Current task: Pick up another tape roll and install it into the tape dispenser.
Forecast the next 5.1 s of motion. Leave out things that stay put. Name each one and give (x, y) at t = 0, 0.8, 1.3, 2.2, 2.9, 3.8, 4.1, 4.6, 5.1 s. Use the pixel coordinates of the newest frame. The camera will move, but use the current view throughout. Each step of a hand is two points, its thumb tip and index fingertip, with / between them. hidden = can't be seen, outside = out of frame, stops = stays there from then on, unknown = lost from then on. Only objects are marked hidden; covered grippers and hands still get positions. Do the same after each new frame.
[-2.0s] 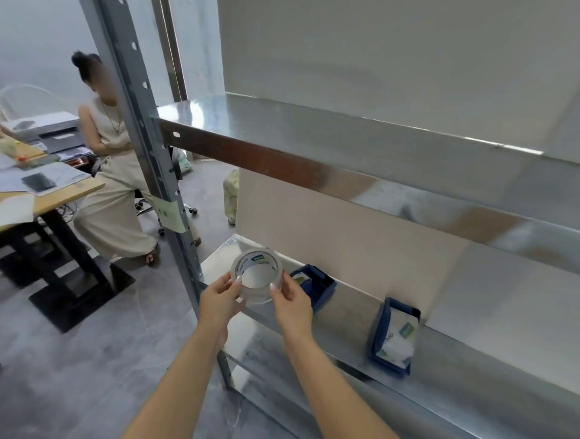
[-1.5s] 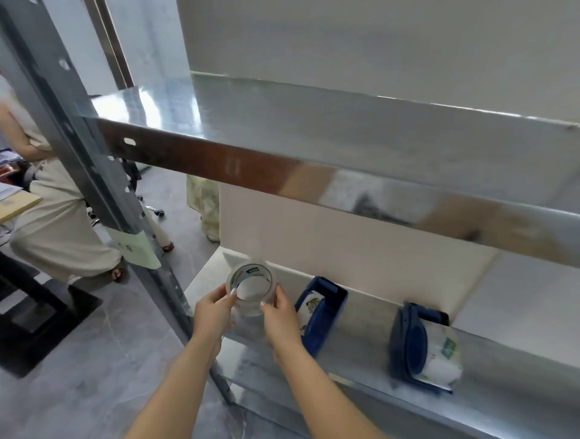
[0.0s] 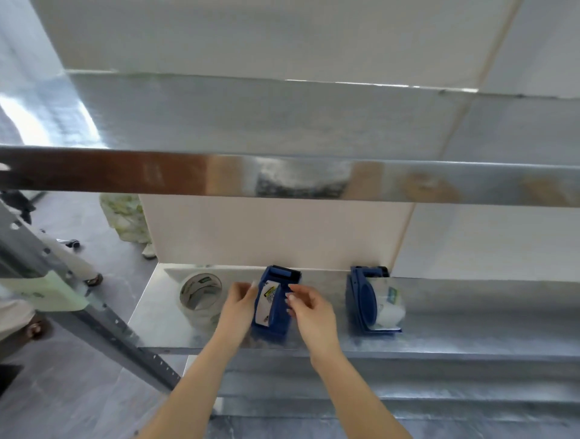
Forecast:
full roll of clear tape: (202, 298) (202, 298) (202, 298) (202, 298) (202, 298) (241, 258) (288, 269) (297, 269) (307, 283)
empty tape core: (266, 303) (269, 302) (316, 294) (316, 300) (319, 309) stops
left hand: (257, 282)/(260, 287) (262, 289)/(277, 292) (262, 280)/(271, 297) (229, 275)/(243, 281) (186, 290)/(184, 306) (249, 263)/(238, 244) (291, 278)/(294, 265) (296, 269)/(306, 261) (310, 301)/(319, 302)
right hand: (292, 298)/(286, 289) (269, 284)/(274, 286) (306, 288)/(320, 274) (298, 283)/(325, 263) (235, 271)/(244, 252) (268, 259)/(267, 247) (301, 275)/(302, 260) (298, 263)/(300, 241) (333, 221)/(334, 233)

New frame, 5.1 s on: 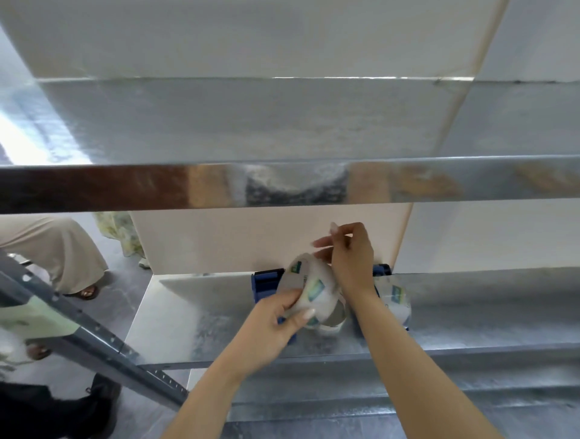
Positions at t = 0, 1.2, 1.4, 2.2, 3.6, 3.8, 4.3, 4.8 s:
full roll of clear tape: (309, 289) (313, 286) (315, 287) (303, 308) (271, 314) (271, 313) (275, 320) (271, 319)
left hand: (314, 308)/(323, 308) (328, 298)/(335, 291) (331, 301)/(332, 298) (263, 283)/(252, 308) (271, 303)/(273, 293) (273, 304)/(275, 293) (276, 313)/(278, 297) (272, 317)/(280, 306)
right hand: (332, 222)/(334, 235) (312, 254)/(296, 264) (318, 256)/(317, 257) (312, 274)/(311, 261) (300, 273)/(300, 268) (294, 279)/(298, 265) (298, 271)/(289, 261) (293, 260)/(282, 252)

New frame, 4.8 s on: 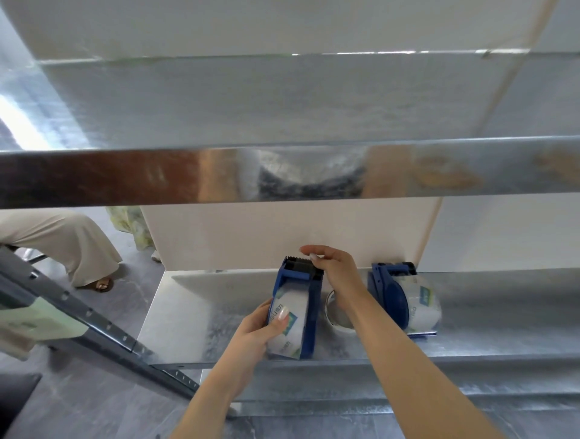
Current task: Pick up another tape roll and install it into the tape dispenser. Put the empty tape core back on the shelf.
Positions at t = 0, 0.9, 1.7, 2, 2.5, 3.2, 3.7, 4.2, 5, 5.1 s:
full roll of clear tape: (289, 321) (281, 331) (274, 322) (271, 315) (254, 305) stops
blue tape dispenser: (295, 308) (291, 316) (287, 309) (280, 308) (262, 304) stops
empty tape core: (343, 313) (343, 313) (343, 313) (343, 313) (343, 313) (343, 313) (352, 312) (365, 303) outside outside
left hand: (290, 320)/(298, 307) (279, 329)/(291, 314) (271, 318)/(283, 307) (268, 305)/(277, 293) (246, 284)/(262, 284) (254, 288)/(255, 294) (324, 293)/(317, 267) (325, 284)/(324, 291) (567, 300)/(550, 266) outside
right hand: (312, 257)/(299, 249) (307, 268)/(302, 251) (318, 253)/(293, 263) (304, 263)/(276, 275) (278, 255)/(273, 275) (298, 275)/(291, 278) (360, 276)/(352, 267) (364, 284)/(358, 274) outside outside

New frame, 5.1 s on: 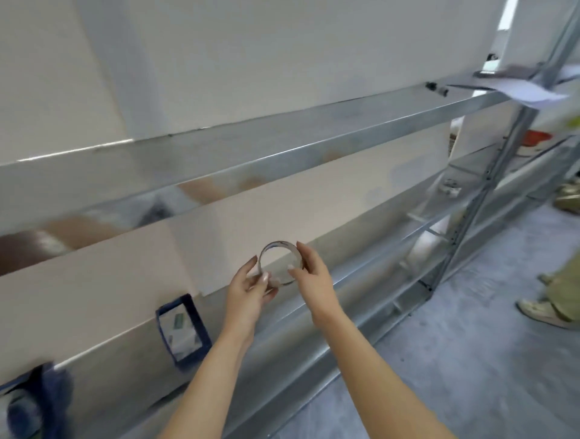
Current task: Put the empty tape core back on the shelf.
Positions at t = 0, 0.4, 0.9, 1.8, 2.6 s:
empty tape core: (280, 263) (422, 238) (465, 197) (468, 172) (457, 179)
left hand: (266, 275)/(258, 257) (394, 248)/(385, 240) (435, 209)/(427, 202) (450, 181)/(444, 178) (447, 193)/(441, 185)
right hand: (291, 269)/(293, 243) (418, 248)/(418, 225) (466, 218)/(460, 199) (467, 189)/(456, 179) (459, 192)/(445, 185)

